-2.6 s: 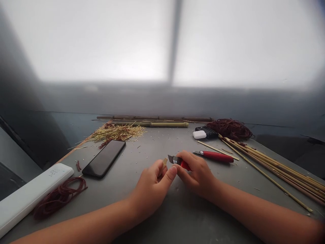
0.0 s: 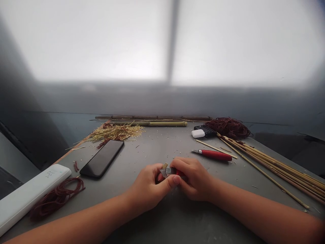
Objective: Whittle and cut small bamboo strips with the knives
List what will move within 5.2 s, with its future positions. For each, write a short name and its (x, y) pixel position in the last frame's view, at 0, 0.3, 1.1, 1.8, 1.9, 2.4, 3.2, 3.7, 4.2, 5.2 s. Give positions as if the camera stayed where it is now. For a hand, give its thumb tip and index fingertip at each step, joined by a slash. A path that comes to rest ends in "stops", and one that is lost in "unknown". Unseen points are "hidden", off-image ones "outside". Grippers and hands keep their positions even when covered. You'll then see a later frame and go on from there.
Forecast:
red utility knife with wide blade: (175, 171) (176, 170) (177, 163) (175, 159) (175, 159) (177, 159) (175, 170) (174, 170) (177, 171) (178, 161)
small bamboo strip: (164, 167) (163, 166) (159, 169) (151, 156) (151, 156) (152, 157) (165, 165) (163, 166) (163, 168) (159, 168)
left hand: (185, 178)/(162, 182) (181, 174)/(158, 179) (178, 165)/(153, 176) (173, 165)/(157, 168) (172, 164)/(156, 166) (163, 172)/(156, 166) (181, 176)/(165, 181) (180, 176)/(162, 181) (184, 181)/(161, 184) (179, 167)/(154, 176)
right hand: (170, 176)/(177, 179) (171, 172)/(177, 177) (170, 165)/(178, 170) (177, 160)/(169, 159) (179, 159)/(170, 160) (175, 164)/(170, 157) (169, 172)/(174, 176) (170, 173)/(176, 178) (171, 174)/(181, 180) (171, 164)/(180, 171)

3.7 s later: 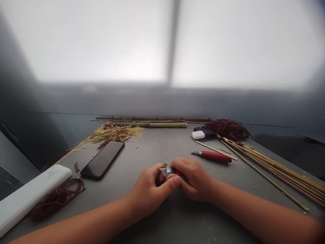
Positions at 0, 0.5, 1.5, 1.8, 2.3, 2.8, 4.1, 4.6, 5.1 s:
red utility knife with wide blade: (175, 171) (177, 172) (179, 162) (177, 165) (176, 173) (178, 163) (176, 173) stops
left hand: (181, 177)/(162, 182) (184, 182)/(161, 185) (179, 168)/(154, 177) (179, 171)/(160, 176) (185, 183)/(162, 184) (180, 169)/(155, 177) (185, 183)/(166, 180) (184, 184)/(161, 183) (185, 185)/(163, 182)
right hand: (171, 174)/(177, 179) (172, 175)/(181, 181) (172, 165)/(180, 172) (172, 166)/(178, 173) (172, 175)/(179, 180) (172, 165)/(180, 172) (171, 176)/(178, 180) stops

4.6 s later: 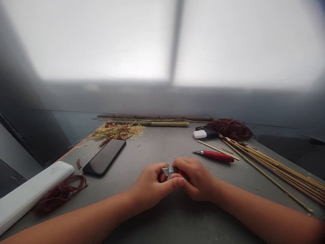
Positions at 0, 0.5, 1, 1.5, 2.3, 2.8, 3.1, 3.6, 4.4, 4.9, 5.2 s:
red utility knife with wide blade: (177, 171) (177, 171) (177, 170) (177, 170) (177, 170) (177, 170) (178, 171) (178, 169) (178, 164) (178, 164) (179, 161)
small bamboo strip: (166, 167) (166, 166) (166, 166) (166, 164) (166, 165) (166, 165) (166, 166) (166, 166) (162, 165) (161, 163) (160, 161)
left hand: (186, 183)/(162, 181) (187, 184)/(164, 181) (186, 184)/(164, 181) (185, 180)/(171, 179) (185, 181)/(162, 178) (185, 180)/(164, 179) (186, 181)/(164, 181) (186, 178)/(161, 179) (185, 172)/(156, 174) (178, 167)/(156, 173) (178, 163)/(153, 171)
right hand: (173, 175)/(182, 179) (173, 174)/(181, 179) (173, 174)/(180, 179) (172, 173)/(179, 177) (173, 173)/(179, 177) (173, 173)/(180, 178) (173, 174)/(181, 179) (173, 172)/(180, 177) (172, 166)/(179, 171) (171, 163)/(178, 170) (173, 161)/(181, 169)

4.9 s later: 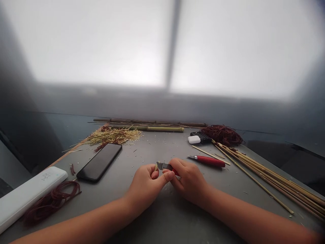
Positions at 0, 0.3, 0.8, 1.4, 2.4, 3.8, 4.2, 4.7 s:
small bamboo strip: (156, 169) (155, 167) (159, 168) (160, 171) (160, 171) (151, 161) (161, 169) (161, 169)
left hand: (172, 173)/(150, 178) (171, 168)/(148, 176) (174, 175)/(160, 183) (174, 179)/(156, 185) (174, 173)/(154, 181) (159, 159)/(160, 174) (174, 176)/(164, 185) (174, 177)/(160, 185)
right hand: (165, 168)/(172, 175) (167, 166)/(175, 174) (165, 175)/(172, 180) (166, 177)/(174, 182) (166, 171)/(172, 176) (169, 165)/(165, 165) (167, 178)/(167, 178) (167, 177)/(168, 179)

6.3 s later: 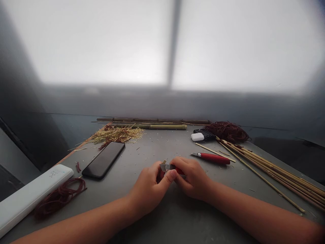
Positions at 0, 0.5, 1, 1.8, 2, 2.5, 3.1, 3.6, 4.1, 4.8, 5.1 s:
red utility knife with wide blade: (175, 168) (175, 167) (177, 165) (176, 171) (176, 171) (179, 163) (185, 171) (186, 172) (184, 164) (175, 164) (174, 168)
small bamboo strip: (162, 165) (162, 167) (159, 164) (164, 170) (165, 170) (159, 170) (167, 167) (170, 167) (166, 166) stops
left hand: (175, 171)/(163, 180) (175, 170)/(155, 179) (176, 170)/(155, 177) (181, 179)/(159, 183) (183, 179)/(159, 183) (178, 170)/(154, 178) (176, 171)/(167, 181) (172, 167)/(170, 176) (171, 167)/(168, 180) (169, 171)/(162, 181) (173, 175)/(165, 180)
right hand: (169, 170)/(175, 175) (169, 169)/(177, 175) (170, 167)/(178, 173) (171, 176)/(177, 180) (172, 174)/(178, 179) (172, 165)/(178, 171) (173, 168)/(172, 167) (176, 169)/(170, 167) (175, 166)/(173, 159) (171, 167)/(165, 160) (171, 171)/(166, 170)

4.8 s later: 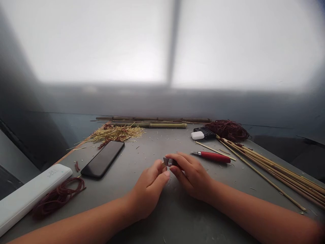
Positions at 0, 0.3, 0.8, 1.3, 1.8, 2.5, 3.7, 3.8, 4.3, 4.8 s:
red utility knife with wide blade: (175, 163) (174, 167) (174, 166) (176, 163) (175, 171) (174, 168) (175, 172) (175, 172) (178, 163) (184, 170)
small bamboo strip: (162, 164) (164, 166) (164, 166) (160, 164) (164, 167) (165, 168) (164, 169) (164, 168) (159, 169) (170, 168)
left hand: (169, 170)/(162, 180) (173, 174)/(165, 179) (171, 172)/(159, 178) (171, 169)/(155, 177) (176, 177)/(161, 180) (175, 175)/(157, 180) (184, 181)/(157, 179) (184, 181)/(156, 179) (177, 169)/(151, 176) (174, 171)/(168, 182)
right hand: (171, 166)/(165, 160) (171, 170)/(166, 169) (172, 168)/(171, 171) (172, 165)/(172, 166) (173, 174)/(171, 176) (173, 170)/(172, 173) (173, 176)/(173, 180) (173, 175)/(173, 179) (173, 166)/(175, 169) (174, 167)/(174, 170)

